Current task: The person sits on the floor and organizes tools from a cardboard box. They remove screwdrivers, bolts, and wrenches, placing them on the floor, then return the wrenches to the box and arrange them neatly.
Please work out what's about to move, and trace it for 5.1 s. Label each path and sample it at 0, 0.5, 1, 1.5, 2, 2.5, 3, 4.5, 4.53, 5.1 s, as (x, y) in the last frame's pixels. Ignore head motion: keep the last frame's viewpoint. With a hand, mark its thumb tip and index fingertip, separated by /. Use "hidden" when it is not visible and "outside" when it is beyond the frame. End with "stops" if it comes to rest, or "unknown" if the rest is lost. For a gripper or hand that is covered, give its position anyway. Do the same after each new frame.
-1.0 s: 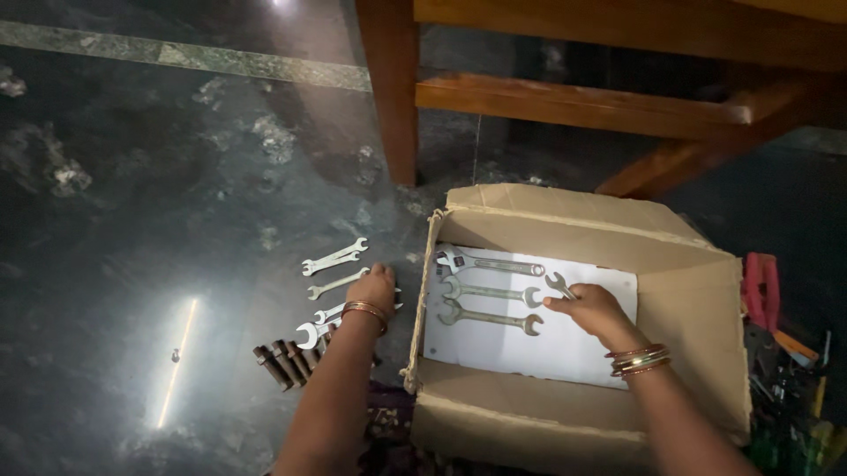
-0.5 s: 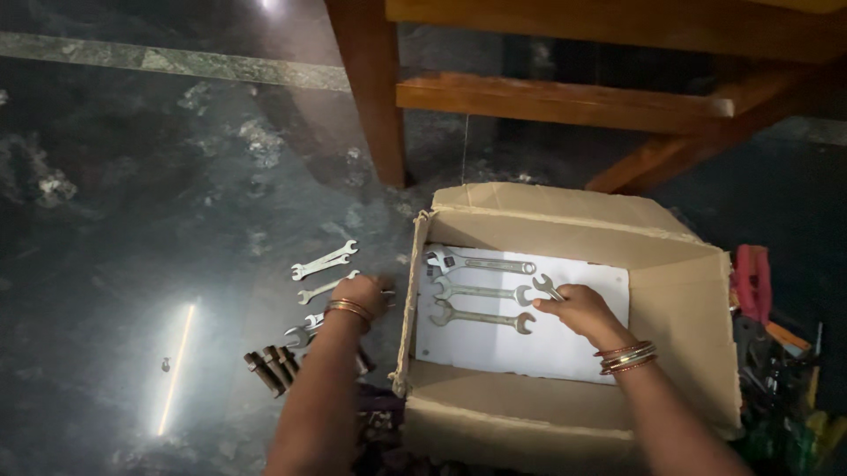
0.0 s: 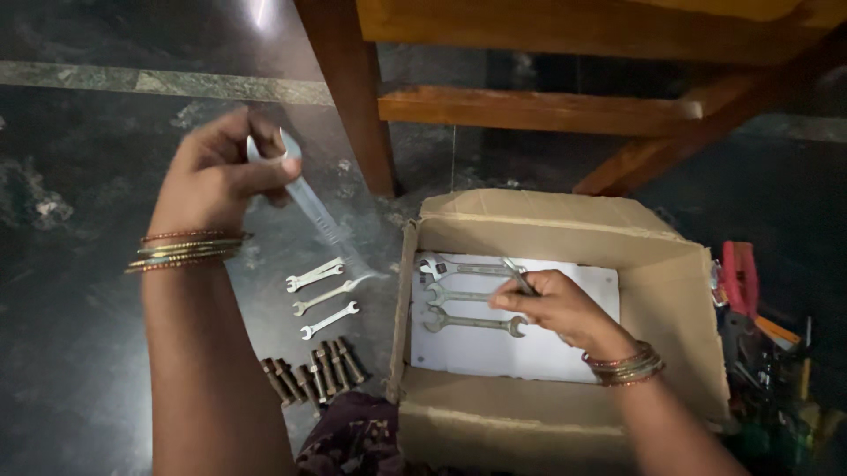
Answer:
large silver open-end wrench: (318, 212) (543, 270) (556, 290) (498, 285) (476, 290) (474, 293) (472, 286) stops
short steel open-end wrench: (525, 284) (571, 280) (576, 296) (525, 291) (507, 292) (535, 294) (539, 295) (555, 275) (556, 274) (535, 291)
medium silver open-end wrench: (472, 296) (472, 296) (480, 296) (476, 323) (475, 329) (476, 328) (477, 331) (476, 329) (476, 328) (463, 303)
dark tarnished open-end wrench: (475, 321) (475, 321) (482, 323) (478, 347) (480, 352) (477, 351) (476, 353) (476, 355) (476, 355) (474, 329)
open cardboard box: (556, 328) (556, 328) (556, 328) (556, 328) (556, 328) (556, 328) (556, 328) (556, 328) (556, 328) (536, 313)
left hand: (295, 165)/(280, 151) (506, 234)/(501, 221) (490, 350)/(483, 294) (473, 377)/(480, 318) (479, 372)/(473, 326) (451, 330)/(451, 304) (451, 344)/(451, 315) (454, 329)/(455, 326) (450, 325)/(451, 322) (443, 336)/(442, 330)
right hand: (499, 301)/(497, 305) (547, 297)/(544, 290) (562, 306)/(572, 305) (508, 305)/(509, 294) (486, 303)/(485, 292) (516, 312)/(527, 293) (519, 309)/(531, 291) (541, 279)/(544, 268) (541, 277)/(544, 267) (520, 301)/(519, 285)

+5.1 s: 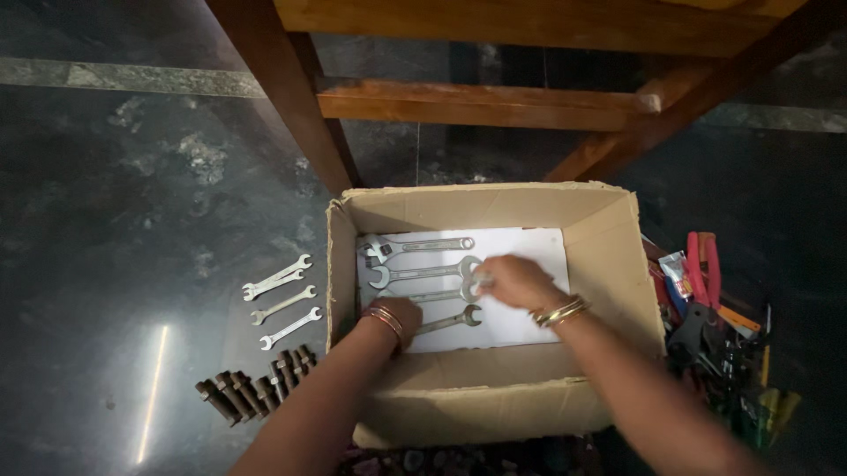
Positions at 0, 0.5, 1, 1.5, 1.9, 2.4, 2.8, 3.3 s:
short steel open-end wrench: (494, 283) (477, 316) (485, 311) (486, 317) (488, 309) (473, 296) (435, 305) (425, 320)
dark tarnished open-end wrench: (437, 324) (429, 328) (432, 326) (432, 342) stops
left hand: (404, 332)/(405, 326) (385, 348)/(391, 335) (401, 347)/(430, 321) (396, 356)/(433, 339) (431, 321)/(455, 306) (282, 248)/(280, 262) (310, 313)/(299, 309) (312, 312)/(305, 302)
right hand: (480, 293)/(479, 277) (470, 331)/(467, 319) (484, 324)/(480, 313) (483, 335)/(481, 324) (484, 329)/(485, 314) (458, 308)/(488, 311) (445, 310)/(440, 304) (436, 320)/(431, 313)

